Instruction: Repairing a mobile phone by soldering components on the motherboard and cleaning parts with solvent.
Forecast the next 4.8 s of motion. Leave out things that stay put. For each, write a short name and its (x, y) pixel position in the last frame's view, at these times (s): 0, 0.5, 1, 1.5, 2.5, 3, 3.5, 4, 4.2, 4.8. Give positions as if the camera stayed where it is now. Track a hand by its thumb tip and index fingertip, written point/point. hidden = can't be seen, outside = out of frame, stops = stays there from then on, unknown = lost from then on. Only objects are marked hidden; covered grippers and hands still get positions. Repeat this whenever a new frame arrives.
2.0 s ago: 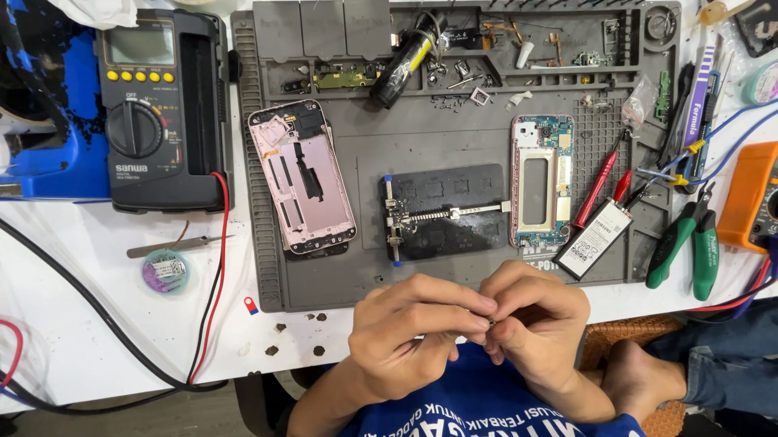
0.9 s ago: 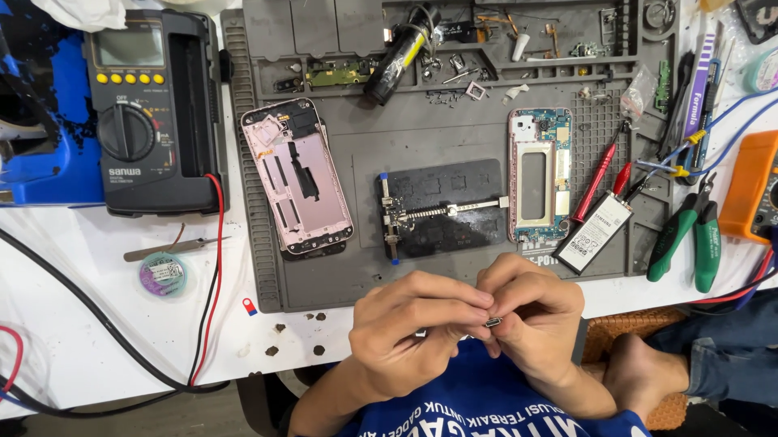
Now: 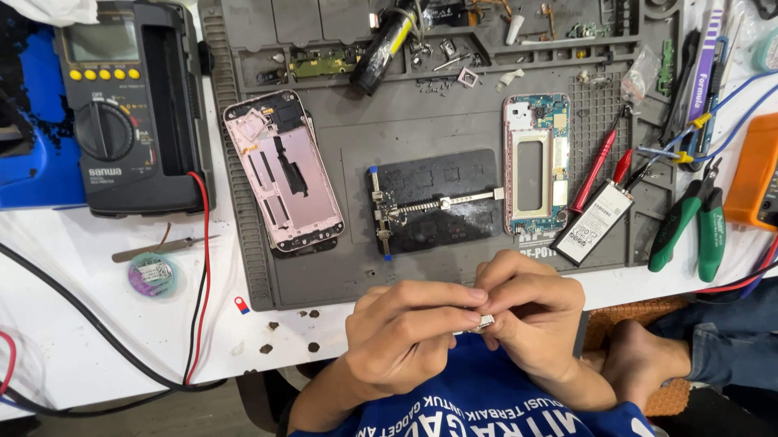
left hand: (456, 301)/(473, 316) (460, 298)/(475, 318) (459, 304)/(475, 320) (475, 315)/(480, 328) (467, 306)/(479, 307) (459, 300)/(479, 303) (452, 298)/(472, 305) (455, 298)/(473, 308) (459, 299)/(473, 307) (468, 304)/(482, 305)

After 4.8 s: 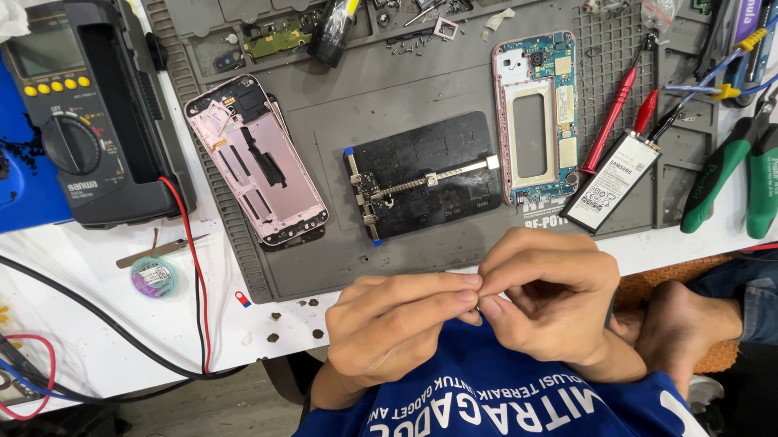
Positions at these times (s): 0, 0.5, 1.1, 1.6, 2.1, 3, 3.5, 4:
small metal charging port connector: (478, 303) (472, 315) (458, 326) (463, 327) (465, 325) (439, 270) (429, 250) (423, 230)
left hand: (454, 293)/(466, 295) (458, 300)/(463, 307) (444, 301)/(451, 315) (451, 302)/(456, 314) (454, 311)/(456, 313) (424, 341)/(484, 319) unknown
right hand: (476, 296)/(476, 293) (510, 293)/(500, 296) (485, 312)/(477, 307) (482, 318)/(480, 310) (525, 289)/(513, 317) (458, 285)/(460, 287) (428, 252)/(433, 255) (428, 232)/(430, 219)

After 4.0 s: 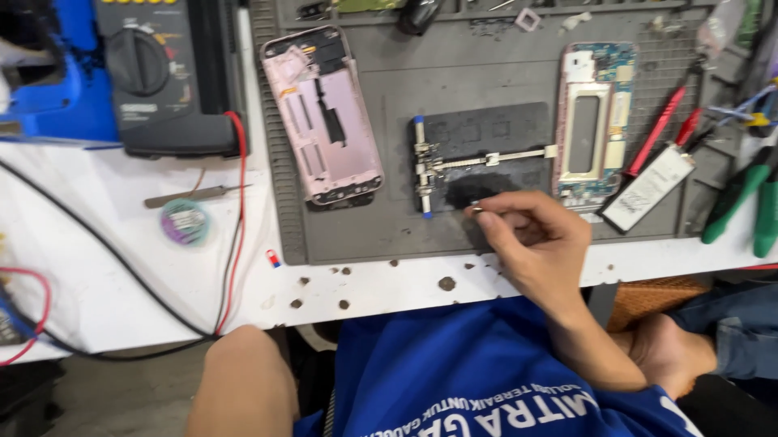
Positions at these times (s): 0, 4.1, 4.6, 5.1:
right hand: (482, 212)/(484, 200) (479, 253)/(469, 232) (476, 248)/(468, 227) (491, 245)/(473, 236)

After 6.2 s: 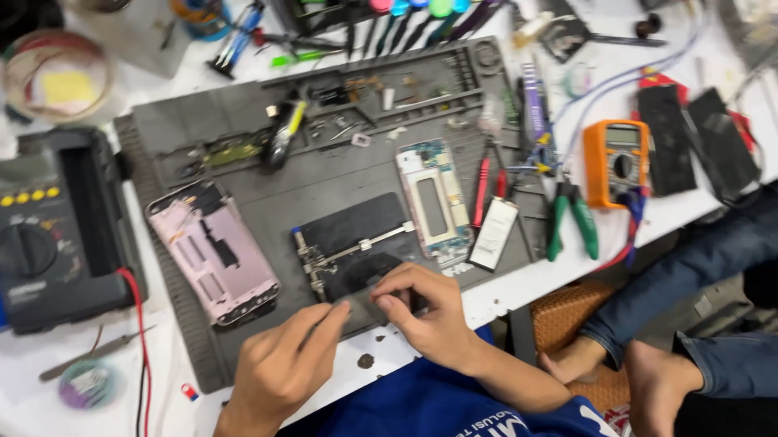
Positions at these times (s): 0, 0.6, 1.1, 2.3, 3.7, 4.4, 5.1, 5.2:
clear tube with blue ends: outside outside outside (392, 265) outside outside hidden hidden
small squeeze bottle of yellow flux: (530, 32) (530, 32) (530, 32) (530, 32) hidden (534, 27) (368, 272) (364, 268)
left hand: (333, 319)/(342, 310) (344, 324)/(346, 326) (351, 319)/(357, 318) (311, 319)/(299, 326) (341, 326)/(330, 320) (351, 306)/(345, 299) (427, 352)/(437, 351) (422, 351)/(430, 357)
right hand: (382, 295)/(375, 297) (532, 208)/(521, 241) outside (458, 269)/(438, 231) outside (526, 36)/(518, 24) (385, 282)/(394, 256) (385, 276)/(389, 238)

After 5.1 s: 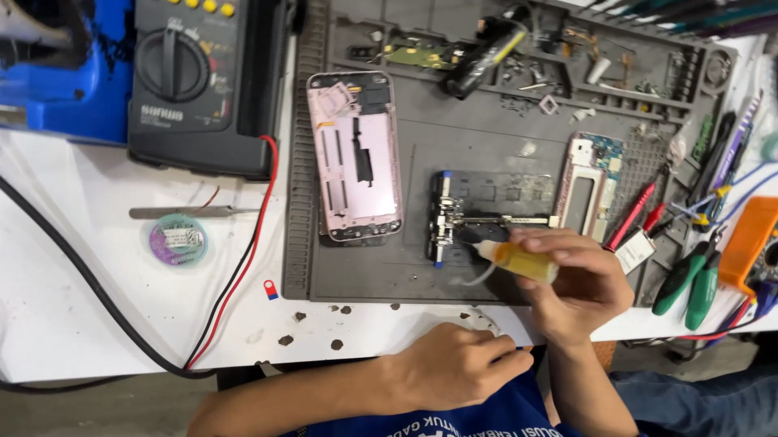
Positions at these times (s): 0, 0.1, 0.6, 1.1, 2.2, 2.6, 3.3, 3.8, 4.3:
small squeeze bottle of yellow flux: (520, 261) (507, 253) (475, 236) (471, 231) (470, 228) (467, 232) (459, 233) (455, 234) (453, 221)
left hand: (509, 353)/(521, 357) (500, 348)/(510, 359) (504, 341)/(503, 358) (533, 363)/(500, 362) (508, 336)/(502, 358) (504, 335)/(500, 358) (501, 336)/(494, 361) (500, 335)/(501, 357) (499, 339)/(502, 361)
right hand: (528, 278)/(554, 257) (531, 271)/(560, 236) (508, 253)/(525, 247) (500, 253)/(521, 247) (499, 241)/(508, 243) (489, 263)/(508, 246) (496, 245)/(503, 242) (485, 247)/(498, 250) (501, 249)/(517, 221)

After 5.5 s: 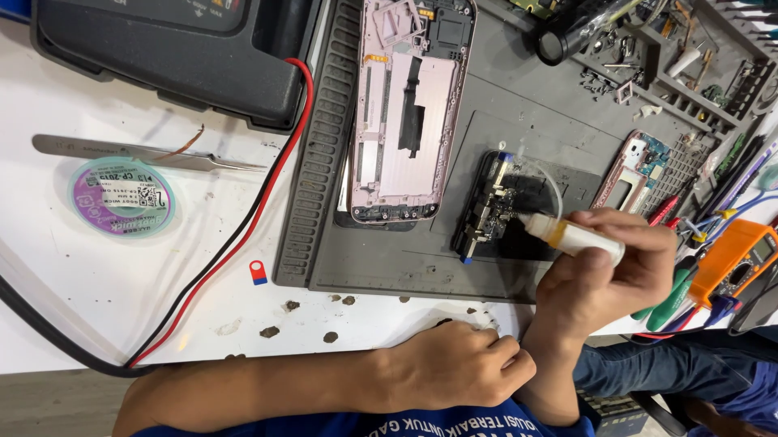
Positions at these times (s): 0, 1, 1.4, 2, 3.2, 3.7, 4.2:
small squeeze bottle of yellow flux: (579, 239) (548, 250) (549, 247) (547, 246) (553, 245) (562, 251) (563, 255)
right hand: (598, 256)/(606, 237) (535, 269)/(585, 241) (538, 269)/(602, 238) (534, 262)/(582, 238) (554, 262)/(602, 239) (556, 266)/(585, 261) (566, 265)/(614, 246)

